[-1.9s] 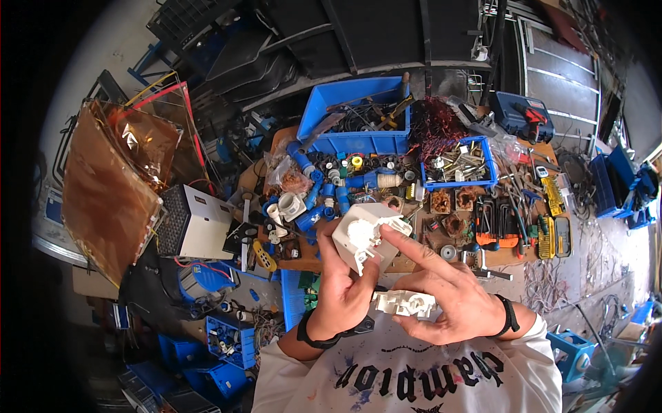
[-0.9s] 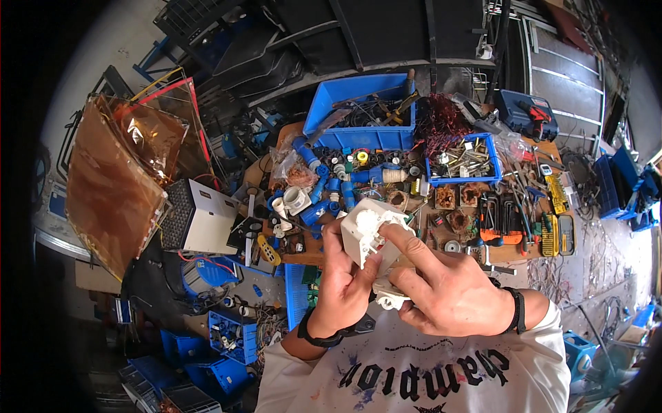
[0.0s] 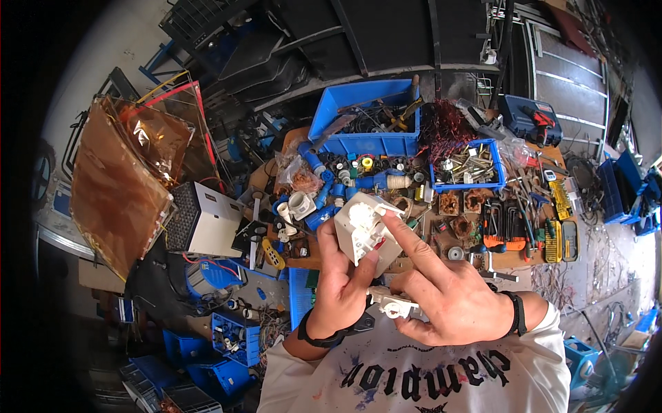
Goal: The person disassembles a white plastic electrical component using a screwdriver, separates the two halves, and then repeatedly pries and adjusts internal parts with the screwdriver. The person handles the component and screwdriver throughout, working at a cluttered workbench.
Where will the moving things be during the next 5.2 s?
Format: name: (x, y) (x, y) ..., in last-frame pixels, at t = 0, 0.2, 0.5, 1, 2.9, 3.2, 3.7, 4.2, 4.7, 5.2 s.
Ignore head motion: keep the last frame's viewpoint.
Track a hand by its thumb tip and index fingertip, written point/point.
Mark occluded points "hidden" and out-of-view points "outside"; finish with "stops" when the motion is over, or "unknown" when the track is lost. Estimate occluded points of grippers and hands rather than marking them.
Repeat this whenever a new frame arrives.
white socket cover with red window: (368, 231) (368, 231) (372, 230) (371, 234) (303, 228) (274, 224) (231, 217) (223, 220) (260, 231) (241, 229)
white molded socket base plate: (394, 304) (392, 303) (391, 308) (427, 296) (373, 238) (335, 239) (316, 252) (304, 255) (290, 239) (286, 237)
left hand: (373, 254)/(351, 212) (374, 254)/(351, 212) (376, 254)/(362, 206) (363, 257)/(371, 212) (296, 262)/(295, 211) (262, 242)/(279, 215) (226, 218)/(252, 209) (220, 218)/(239, 208) (253, 246)/(258, 216) (228, 230)/(253, 207)
right hand: (409, 313)/(409, 287) (408, 315)/(406, 285) (410, 319)/(409, 293) (423, 308)/(425, 280) (378, 262)/(376, 224) (335, 261)/(339, 226) (310, 272)/(326, 238) (299, 277)/(313, 241) (287, 257)/(292, 231) (282, 259)/(290, 229)

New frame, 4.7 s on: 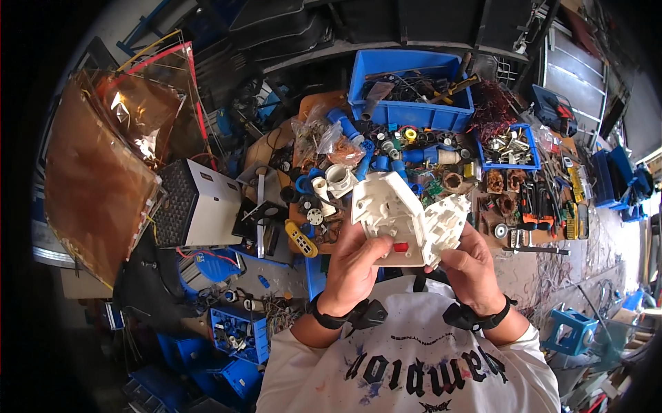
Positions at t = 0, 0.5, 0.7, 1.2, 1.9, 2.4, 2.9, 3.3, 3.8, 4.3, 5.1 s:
white socket cover with red window: (391, 219) (369, 219) (351, 228) (339, 242) (338, 250) (337, 247) (334, 242) (338, 248) (338, 255) (339, 254) (328, 251)
white molded socket base plate: (444, 227) (443, 226) (443, 234) (414, 273) (427, 294) (414, 296) (431, 293) (392, 324) (391, 333) (440, 305) (467, 246)
left hand: (385, 243)/(379, 197) (356, 222)/(378, 183) (309, 218)/(377, 191) (299, 248)/(362, 211) (295, 251)/(364, 220) (293, 246)/(362, 217) (285, 250)/(359, 214) (284, 254)/(364, 221) (292, 244)/(363, 227) (326, 219)/(365, 235) (319, 217)/(354, 235)
right hand: (446, 253)/(439, 217) (443, 256)/(444, 215) (438, 266)/(445, 216) (414, 296)/(418, 261) (412, 306)/(420, 280) (402, 312)/(409, 279) (408, 310)/(424, 276) (397, 311)/(405, 307) (405, 316)/(405, 315) (437, 304)/(446, 284) (480, 257)/(469, 226)

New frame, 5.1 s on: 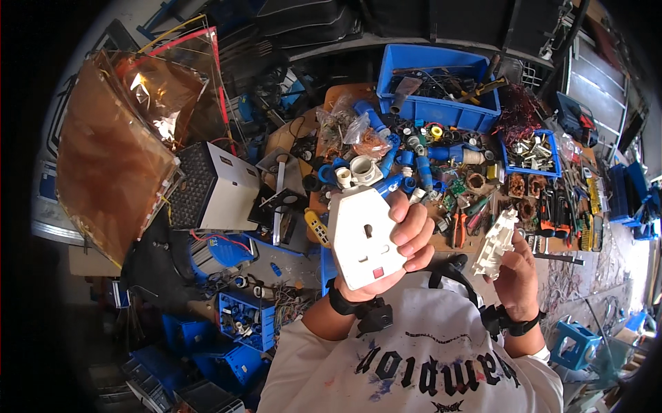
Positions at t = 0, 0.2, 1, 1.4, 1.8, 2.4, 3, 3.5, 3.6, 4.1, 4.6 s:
white socket cover with red window: (364, 236) (368, 235) (418, 223) (430, 231) (435, 239) (439, 245) (443, 246) (401, 217) (407, 225) (423, 235) (429, 233)
white molded socket base plate: (495, 244) (495, 237) (504, 232) (498, 235) (500, 239) (501, 244) (500, 243) (490, 251) (485, 256) (482, 232) (487, 220)
left hand: (357, 201)/(392, 222) (342, 201)/(393, 214) (393, 215)/(424, 190) (403, 223)/(437, 192) (403, 229)/(436, 202) (409, 246)/(441, 207) (417, 241)/(442, 210) (384, 203)/(405, 205) (393, 209)/(410, 214) (413, 219)/(423, 227) (419, 216)/(428, 227)
right hand: (508, 256)/(498, 224) (509, 249)/(497, 216) (530, 260)/(496, 217) (529, 252)/(495, 218) (531, 251)/(495, 220) (536, 253)/(494, 224) (528, 256)/(495, 225) (497, 256)/(491, 252) (490, 261)/(485, 259) (481, 242)/(482, 239) (476, 233)/(475, 226)

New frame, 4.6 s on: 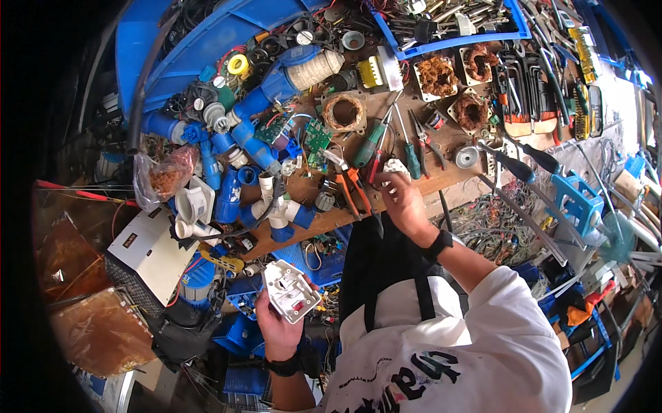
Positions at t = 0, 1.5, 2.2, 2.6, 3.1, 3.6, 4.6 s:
white socket cover with red window: (289, 291) (244, 334) outside outside outside outside outside
large green-handled screwdriver: (376, 132) (396, 152) hidden hidden hidden hidden hidden
left hand: (259, 290)/(288, 269) (214, 334)/(242, 310) outside outside unknown
right hand: (384, 190)/(380, 179) (411, 172)/(425, 138) unknown

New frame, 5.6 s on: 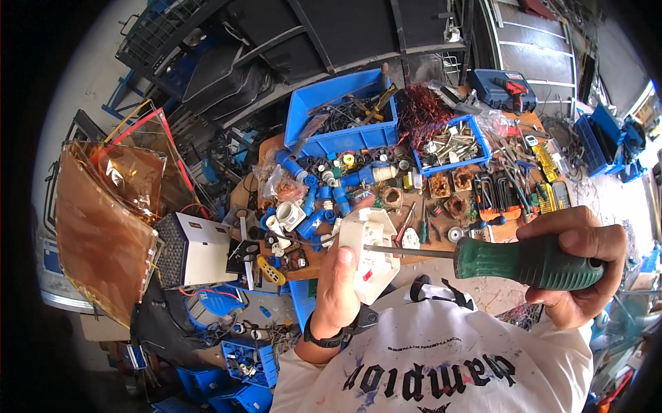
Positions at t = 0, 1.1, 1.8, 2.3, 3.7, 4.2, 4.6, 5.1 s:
white socket cover with red window: (369, 254) (364, 262) (361, 267) (362, 273) (369, 271) (367, 269) (366, 270) (386, 277)
large green-handled screwdriver: (488, 259) (476, 262) (467, 272) (459, 279) (473, 280) (470, 274) (474, 266) (495, 276)
left hand: (342, 246)/(363, 202) (322, 248)/(360, 218) (312, 251)/(360, 221) (319, 259)/(365, 227) (323, 256)/(367, 226) (319, 256)/(365, 227) (319, 259)/(365, 227) (336, 266)/(381, 229)
right hand: (519, 310)/(568, 240) (553, 334)/(580, 236) (525, 337)/(613, 247) (526, 363)/(625, 253) (545, 344)/(610, 232) (564, 336)/(580, 210) (548, 308)/(585, 194) (561, 306)/(594, 246)

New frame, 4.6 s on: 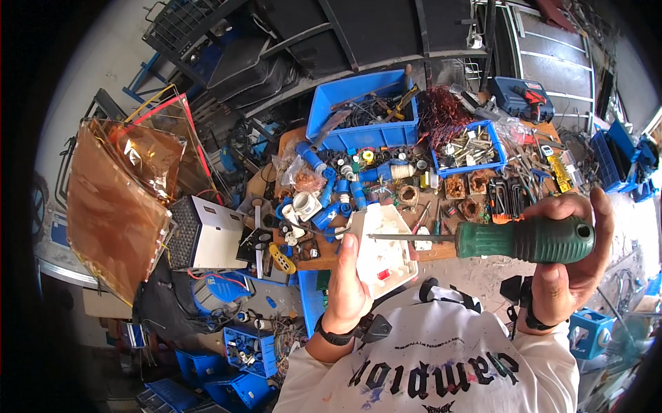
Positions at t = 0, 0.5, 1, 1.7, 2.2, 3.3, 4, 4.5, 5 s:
white socket cover with red window: (383, 249) (402, 257) (422, 270) (434, 268) (433, 272) (334, 268) (275, 236) (274, 232) (272, 238)
large green-handled screwdriver: (488, 240) (507, 250) (518, 260) (490, 278) (489, 271) (455, 239) (385, 244) (368, 218) (307, 247)
left hand: (340, 233)/(385, 209) (356, 239)/(400, 212) (389, 263)/(418, 222) (423, 274)/(431, 221) (413, 271)/(433, 226) (289, 252)/(347, 223) (242, 226)/(285, 207) (242, 222)/(283, 201) (242, 230)/(281, 208)
right hand: (558, 279)/(590, 179) (569, 282)/(599, 226) (509, 299)/(531, 290) (448, 278)/(456, 264) (454, 274)/(456, 266) (471, 197)/(474, 193) (409, 209)/(414, 206) (394, 218)/(419, 174) (310, 273)/(351, 280)

